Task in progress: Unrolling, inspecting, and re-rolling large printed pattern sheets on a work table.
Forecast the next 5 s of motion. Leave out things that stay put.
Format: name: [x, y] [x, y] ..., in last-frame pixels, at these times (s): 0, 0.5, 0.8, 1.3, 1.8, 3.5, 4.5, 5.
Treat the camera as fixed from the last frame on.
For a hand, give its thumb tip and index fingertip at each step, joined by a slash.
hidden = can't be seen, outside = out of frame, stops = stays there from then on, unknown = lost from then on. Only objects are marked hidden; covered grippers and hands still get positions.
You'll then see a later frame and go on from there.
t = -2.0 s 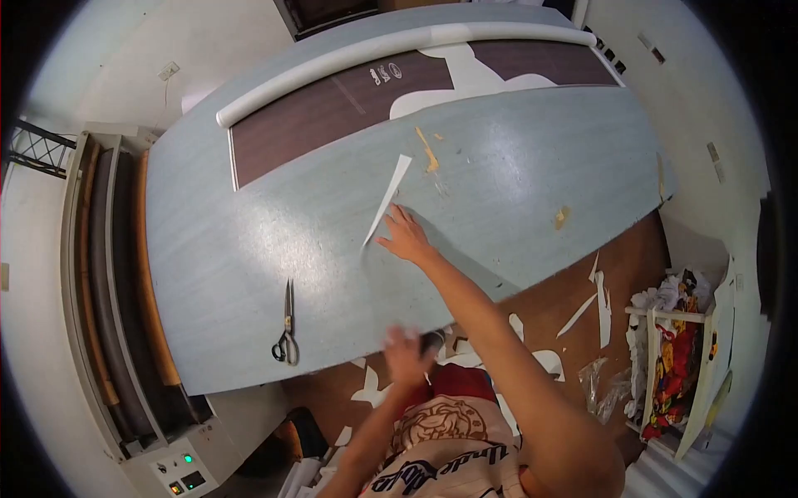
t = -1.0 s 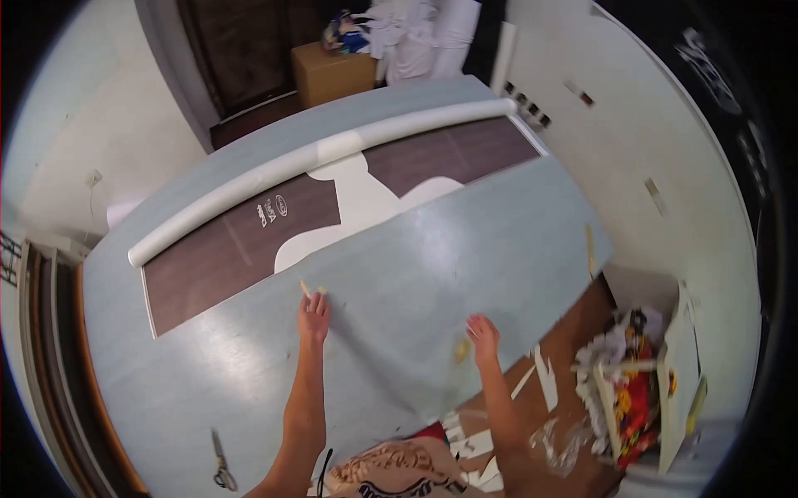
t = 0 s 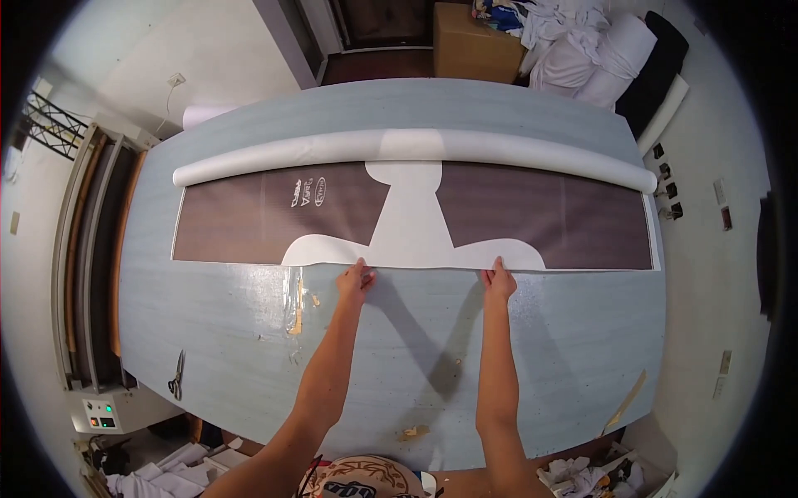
large printed pattern paper roll: [409, 184] [385, 155] [365, 156] [326, 164] [333, 134] [344, 93] [315, 159] [291, 212]
left hand: [360, 257]/[363, 264] [345, 276]/[350, 283] [344, 286]/[351, 295] [351, 272]/[362, 281] [351, 278]/[363, 291] [350, 280]/[363, 291] [349, 274]/[362, 286] [343, 264]/[356, 273]
right hand: [498, 256]/[496, 260] [515, 265]/[513, 272] [532, 267]/[528, 274] [425, 180]/[436, 140] [386, 141]/[398, 98] [389, 91]/[401, 61] [414, 222]/[420, 162] [406, 239]/[418, 177]

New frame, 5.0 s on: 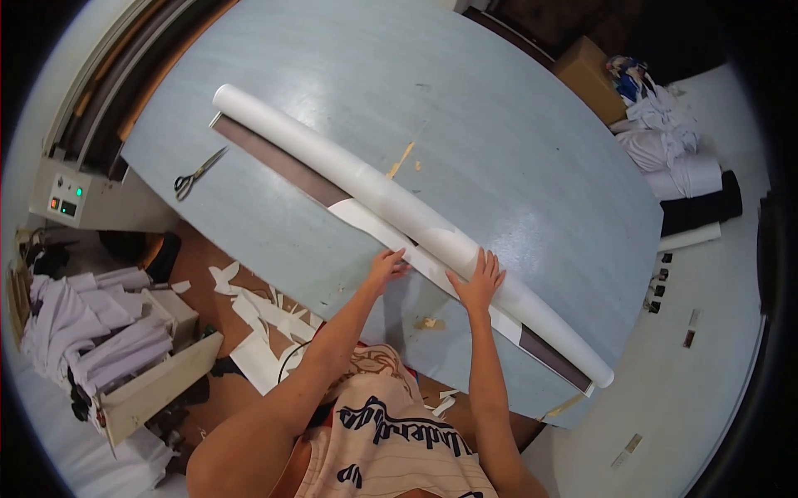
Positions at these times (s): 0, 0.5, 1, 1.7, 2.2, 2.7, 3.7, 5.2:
large printed pattern paper roll: [407, 215] [383, 222] [417, 235] [433, 222] [522, 265] [514, 267] [474, 227] [484, 240]
left hand: [402, 249]/[402, 254] [407, 242]/[415, 243] [403, 232]/[413, 241] [397, 284]/[394, 272] [443, 262]/[472, 230] [451, 259]/[481, 232] [459, 236]/[483, 220] [457, 240]/[480, 226]
right hand: [447, 273]/[480, 248] [439, 291]/[470, 263] [452, 279]/[466, 247] [461, 263]/[469, 236] [464, 227]/[475, 218] [461, 265]/[470, 251] [479, 248]/[489, 224] [478, 249]/[487, 231]

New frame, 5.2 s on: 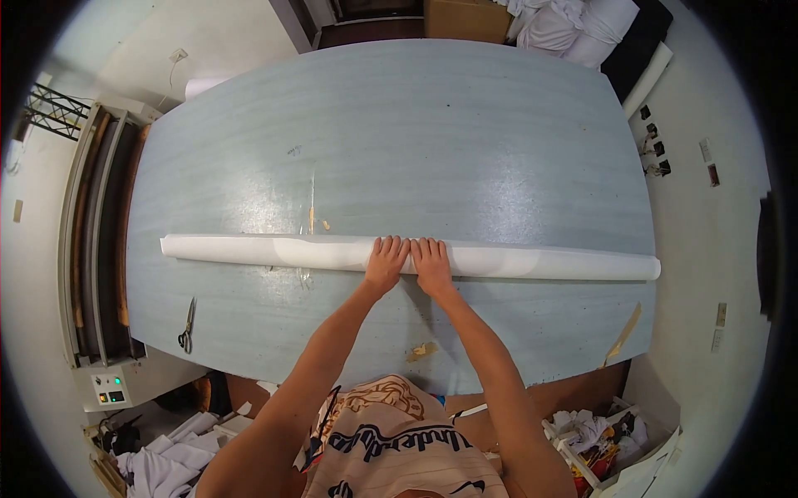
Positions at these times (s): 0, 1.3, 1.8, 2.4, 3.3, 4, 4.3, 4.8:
large printed pattern paper roll: [409, 255] [328, 251] [324, 254] [368, 259] [375, 251] [383, 250] [378, 250] [373, 246]
left hand: [397, 265]/[406, 240] [338, 396]/[327, 383] [322, 435]/[310, 425] [305, 402]/[295, 389] [319, 438]/[313, 430] [308, 420]/[303, 413] [310, 430]/[305, 425] [317, 430]/[313, 424]
right hand: [419, 262]/[414, 242] [413, 266]/[410, 229] [380, 290]/[383, 262] [377, 383]/[377, 350] [399, 266]/[391, 237] [389, 269]/[388, 238] [406, 273]/[412, 262] [349, 251]/[346, 248]

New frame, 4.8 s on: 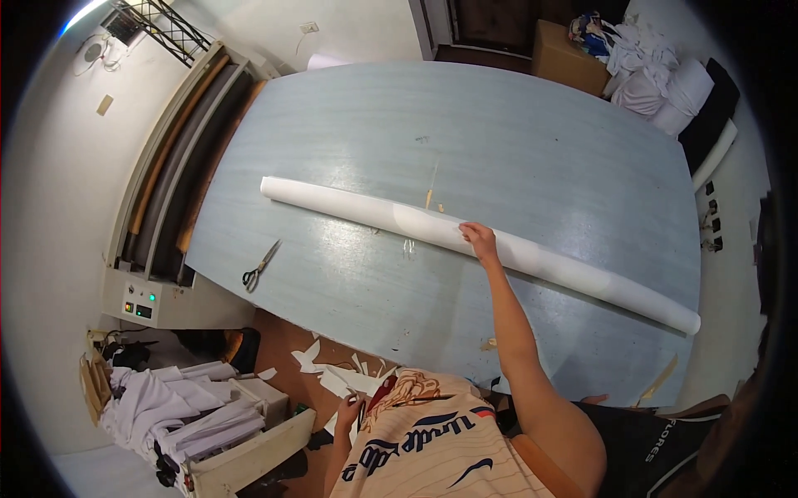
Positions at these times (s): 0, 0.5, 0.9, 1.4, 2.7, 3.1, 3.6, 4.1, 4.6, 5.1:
black-handled scissors: [259, 269] [259, 269] [259, 269] [259, 269] [415, 296] [500, 282] [529, 272] [532, 272] [562, 274] [555, 255]
left hand: [362, 398]/[358, 393] [351, 389]/[350, 385] [279, 303]/[268, 294] [276, 270]/[261, 262] [396, 279]/[404, 285] [480, 262]/[489, 267] [513, 254]/[524, 260] [508, 249]/[519, 247] [500, 261]/[490, 245] [488, 263]/[481, 236]
right hand: [464, 228]/[460, 225] [498, 260]/[508, 248] [454, 269]/[474, 254] [478, 312]/[506, 303] [426, 317]/[426, 304] [524, 302]/[514, 289] [550, 290]/[548, 276] [560, 280]/[547, 281] [574, 302]/[584, 298] [570, 281]/[581, 276]

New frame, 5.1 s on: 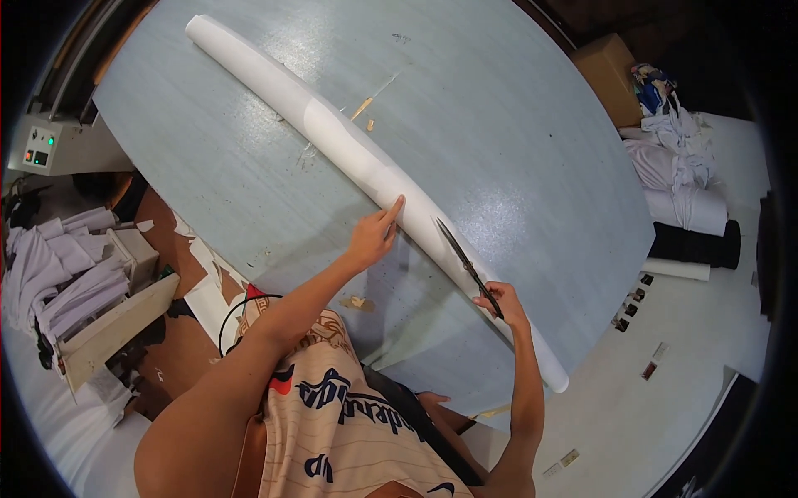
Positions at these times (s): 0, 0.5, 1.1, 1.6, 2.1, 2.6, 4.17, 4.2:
large printed pattern paper roll: [393, 189] [400, 198] [382, 212] [382, 212] [382, 212] [390, 216] [320, 158] [323, 151]
black-handled scissors: [473, 271] [481, 276] [426, 262] [280, 249] [240, 213] [213, 184] [200, 177] [200, 177]
left hand: [393, 226]/[403, 195] [407, 249]/[430, 228] [371, 235]/[382, 199] [272, 252]/[286, 239] [228, 207]/[234, 202] [206, 179]/[212, 169] [282, 178]/[285, 182] [285, 178]/[288, 182]
right hand: [471, 301]/[486, 303] [471, 301]/[478, 306] [412, 279]/[417, 284] [288, 277]/[296, 264] [289, 242]/[300, 223] [399, 228]/[427, 208] [268, 176]/[282, 153] [272, 175]/[285, 150]

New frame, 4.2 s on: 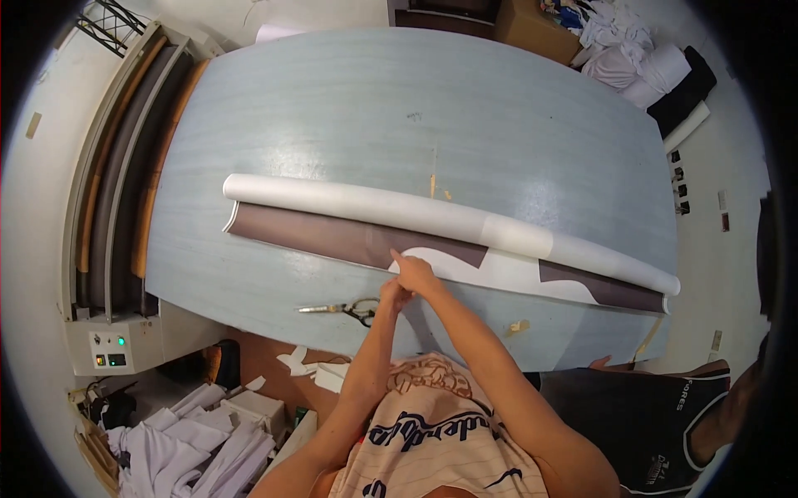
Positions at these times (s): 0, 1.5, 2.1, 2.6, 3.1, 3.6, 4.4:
large printed pattern paper roll: [460, 234] [481, 213] [521, 224] [532, 229] [543, 226] [570, 201] [508, 168]
left hand: [404, 277]/[408, 279] [401, 282]/[405, 282] [398, 274]/[398, 277] [399, 280]/[398, 284] [395, 277]/[396, 279] [409, 182]/[411, 190] [359, 215]/[331, 213]
right hand: [399, 279]/[395, 255] [468, 280]/[480, 266] [513, 288]/[511, 293] [512, 295]/[512, 302] [558, 299]/[553, 303] [597, 228]/[592, 236] [527, 216]/[543, 179]

